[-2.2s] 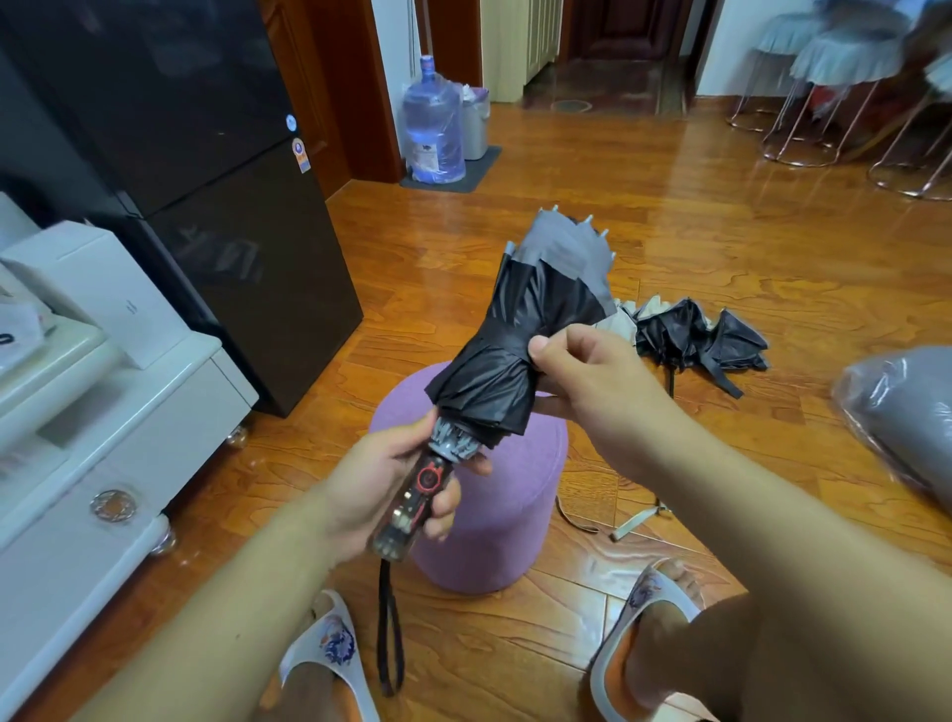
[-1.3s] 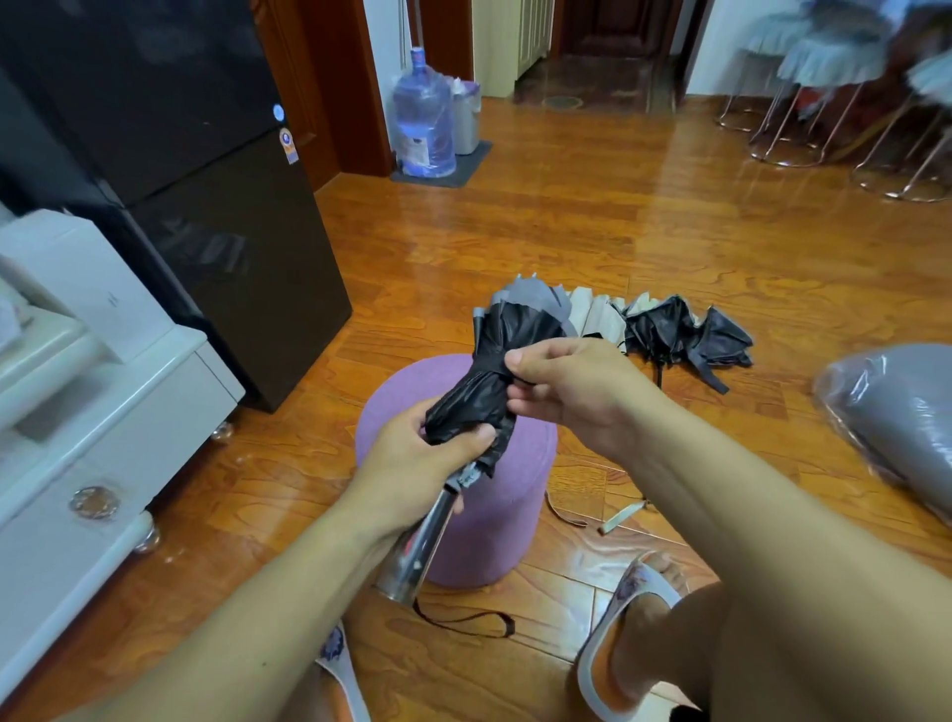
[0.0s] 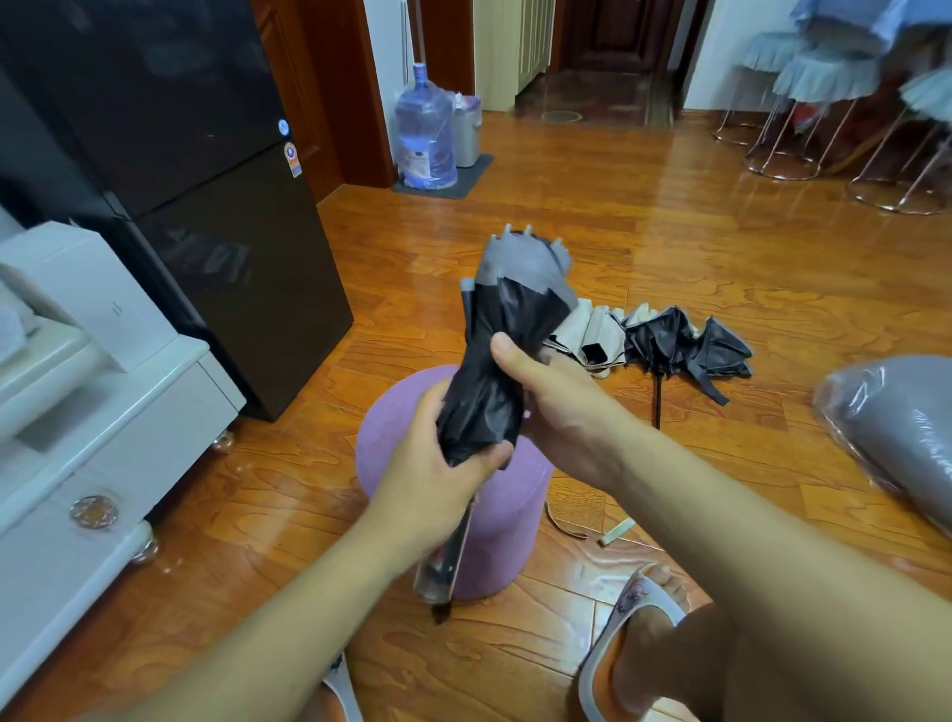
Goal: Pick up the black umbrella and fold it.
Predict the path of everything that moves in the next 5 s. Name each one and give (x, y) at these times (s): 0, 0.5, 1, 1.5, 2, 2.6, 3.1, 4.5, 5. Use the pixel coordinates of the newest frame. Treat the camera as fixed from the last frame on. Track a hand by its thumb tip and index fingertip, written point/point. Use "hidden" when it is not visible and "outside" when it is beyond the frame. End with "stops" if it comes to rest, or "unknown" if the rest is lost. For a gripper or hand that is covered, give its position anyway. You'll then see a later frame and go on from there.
black and grey umbrella with red-button handle: (488, 380) (480, 447) (460, 440) (452, 443) (446, 443) (446, 459) (447, 461) (410, 437) (419, 384)
left hand: (507, 442)/(485, 381) (512, 467)/(493, 404) (475, 470)/(472, 412) (464, 474)/(447, 384) (461, 470)/(440, 389) (458, 489)/(469, 433) (465, 484)/(458, 440) (364, 362)/(319, 383) (376, 334)/(318, 330)
right hand: (488, 341)/(473, 349) (458, 405)/(440, 387) (496, 384)/(475, 358) (491, 421)/(494, 402) (496, 416)/(497, 389) (506, 406)/(520, 422) (560, 372)/(569, 391) (464, 474)/(449, 410) (463, 422)/(474, 395)

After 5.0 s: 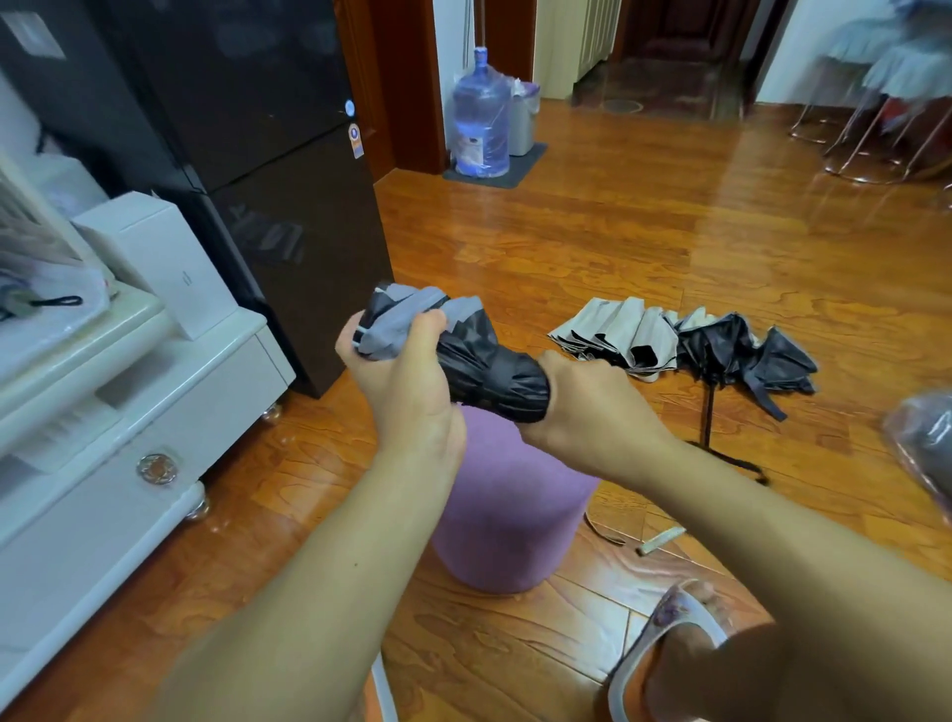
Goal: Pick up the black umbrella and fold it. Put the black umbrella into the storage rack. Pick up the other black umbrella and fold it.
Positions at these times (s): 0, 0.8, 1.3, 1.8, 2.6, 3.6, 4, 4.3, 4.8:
black and grey umbrella with red-button handle: (485, 375) (524, 487) (395, 514) (81, 565) outside outside outside stops
left hand: (447, 321)/(388, 313) (457, 514)/(453, 482) (384, 510)/(372, 467) (191, 531)/(153, 512) outside outside (235, 429)/(251, 422) (552, 444)/(558, 428) (664, 485)/(658, 485)
right hand: (526, 417)/(541, 391) (574, 471)/(573, 459) (502, 482)/(503, 461) (337, 500)/(344, 474) (168, 368)/(184, 361) outside (304, 377)/(303, 358) (743, 404)/(755, 396) (745, 518)/(757, 529)

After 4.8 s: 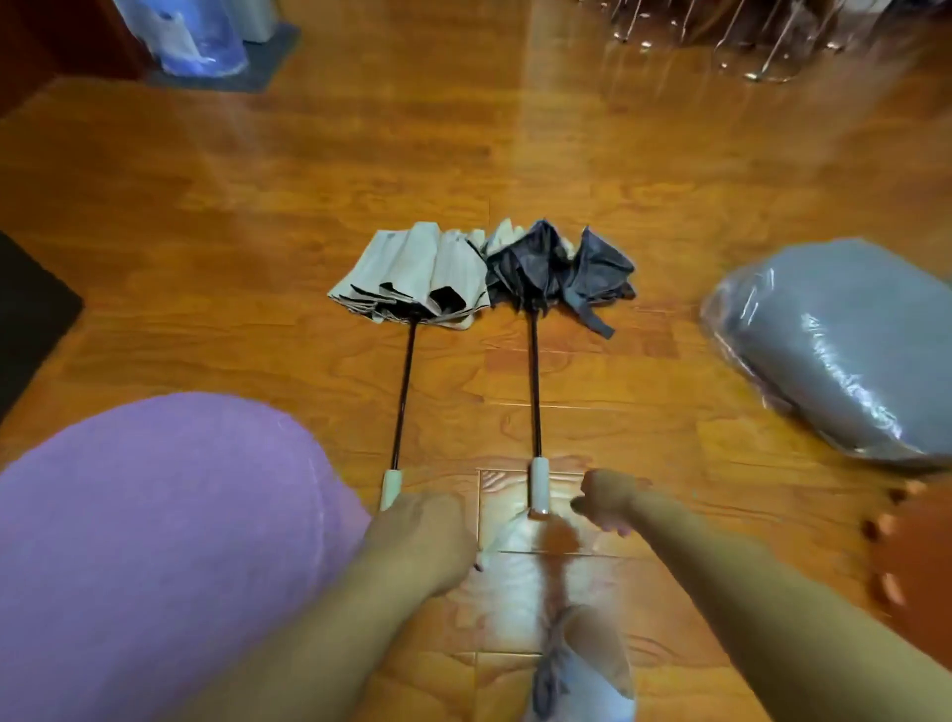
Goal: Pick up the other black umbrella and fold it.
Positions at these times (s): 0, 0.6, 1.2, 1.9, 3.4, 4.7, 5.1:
black and cream umbrella with pale handle: (547, 271) (553, 269) outside outside outside (28, 701) (5, 592)
left hand: (462, 530)/(461, 522) (467, 492)/(471, 488) unknown
right hand: (582, 504)/(597, 515) (604, 400)/(617, 417) unknown

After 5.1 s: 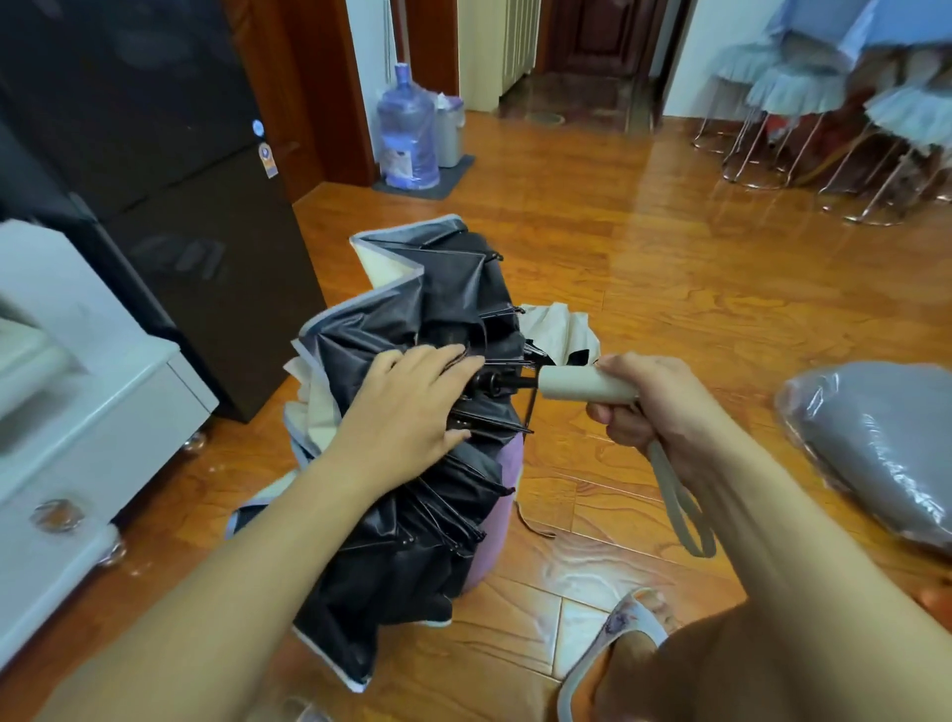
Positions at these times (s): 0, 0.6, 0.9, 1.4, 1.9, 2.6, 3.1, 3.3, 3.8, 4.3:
black and cream umbrella with pale handle: (416, 417) (395, 436) (393, 463) (398, 458) (400, 463) (420, 467) (420, 423) (422, 397) (570, 249) (922, 185)
left hand: (466, 438)/(472, 352) (442, 409)/(434, 376) (454, 424)/(448, 393) (450, 417)/(439, 395) (460, 418)/(446, 402) (495, 410)/(469, 387) (402, 327)/(392, 287) (374, 299)/(383, 266) (520, 75)/(522, 51) (808, 293)/(819, 303)
right hand: (598, 362)/(591, 386) (586, 360)/(591, 378) (568, 358)/(579, 374) (574, 352)/(585, 371) (582, 358)/(590, 372) (601, 337)/(605, 357) (667, 317)/(674, 332) (744, 305)/(745, 319) outside outside

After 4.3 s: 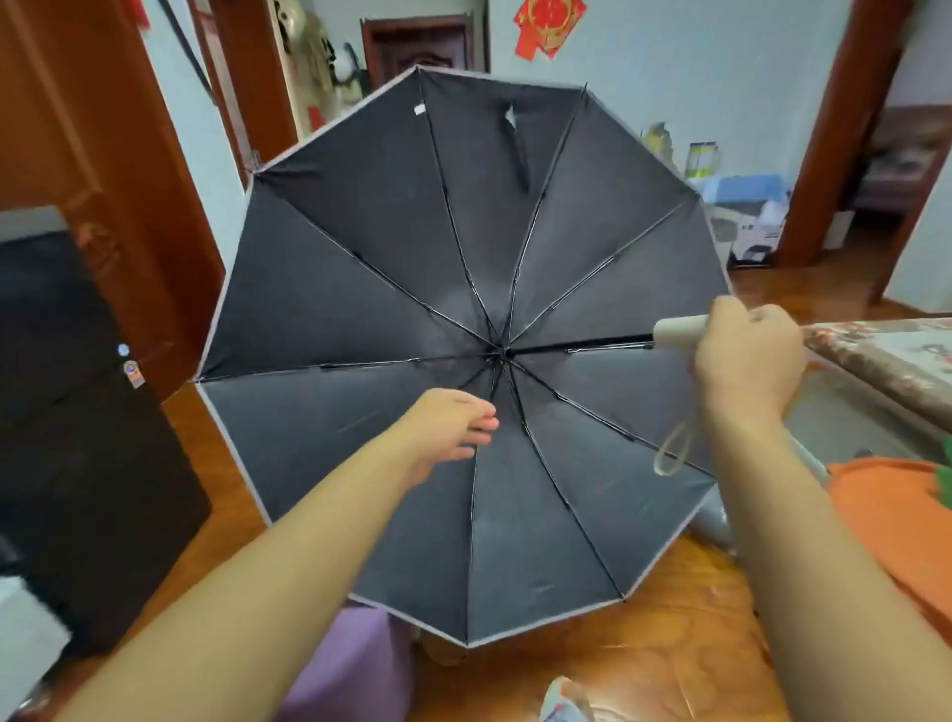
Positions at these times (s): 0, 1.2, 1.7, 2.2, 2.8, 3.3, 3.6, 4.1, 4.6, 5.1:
black and cream umbrella with pale handle: (498, 354) (477, 337) (392, 412) (278, 570) (350, 653) (283, 586) (273, 492) (290, 411) (330, 509) (304, 482)
left hand: (483, 413)/(495, 416) (458, 477)/(470, 484) (364, 477)/(343, 383) (281, 550)/(268, 523) (373, 608)/(363, 594) (286, 563)/(279, 554) (241, 557)/(232, 493) (313, 471)/(344, 481) (278, 572)/(269, 589) (252, 540)/(252, 537)
right hand: (732, 303)/(720, 326) (558, 470)/(537, 491) (590, 563)/(568, 549) (572, 501)/(579, 526) (513, 517)/(505, 541) (387, 494)/(390, 530) (346, 536)/(353, 551) (316, 511)/(319, 527) (430, 451)/(431, 444) (330, 444)/(347, 414)

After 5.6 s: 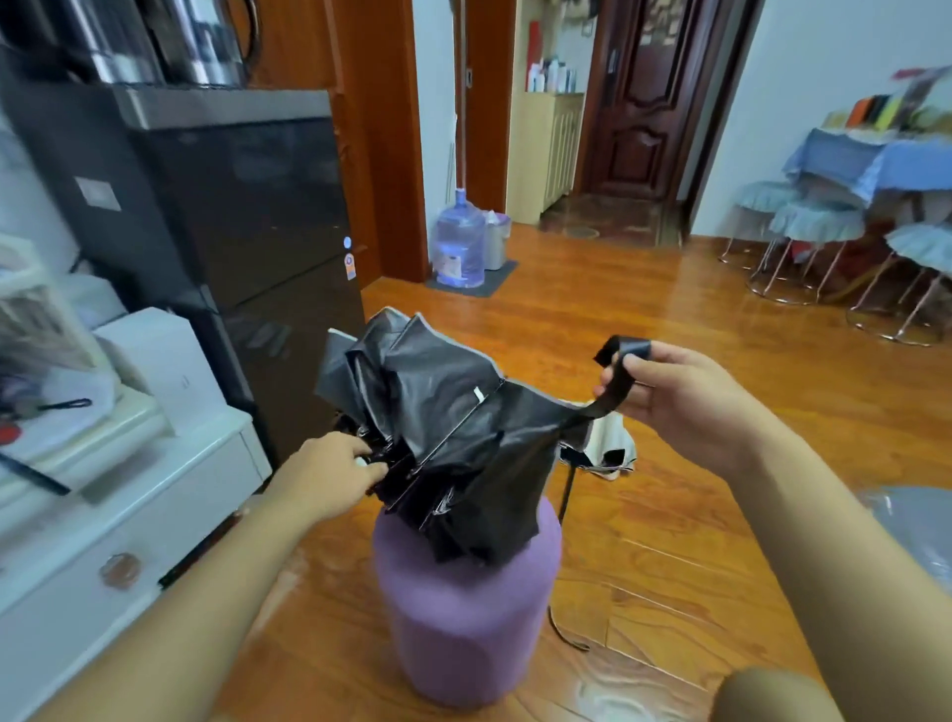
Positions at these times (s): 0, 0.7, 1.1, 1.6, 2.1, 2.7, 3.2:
black and cream umbrella with pale handle: (454, 435) (468, 478) (482, 480) (494, 526) (506, 517) stops
left hand: (386, 467)/(376, 471) (392, 500)/(377, 522) (408, 503)/(393, 520) (402, 565)/(390, 540) (522, 542)/(505, 526) (535, 523)/(518, 482) (542, 541)/(531, 531)
right hand: (623, 365)/(610, 361) (608, 490)/(609, 499) (574, 498)/(573, 500) (588, 505)/(596, 510) (572, 453)/(576, 465) (571, 454)/(580, 464) (580, 464)/(591, 473)

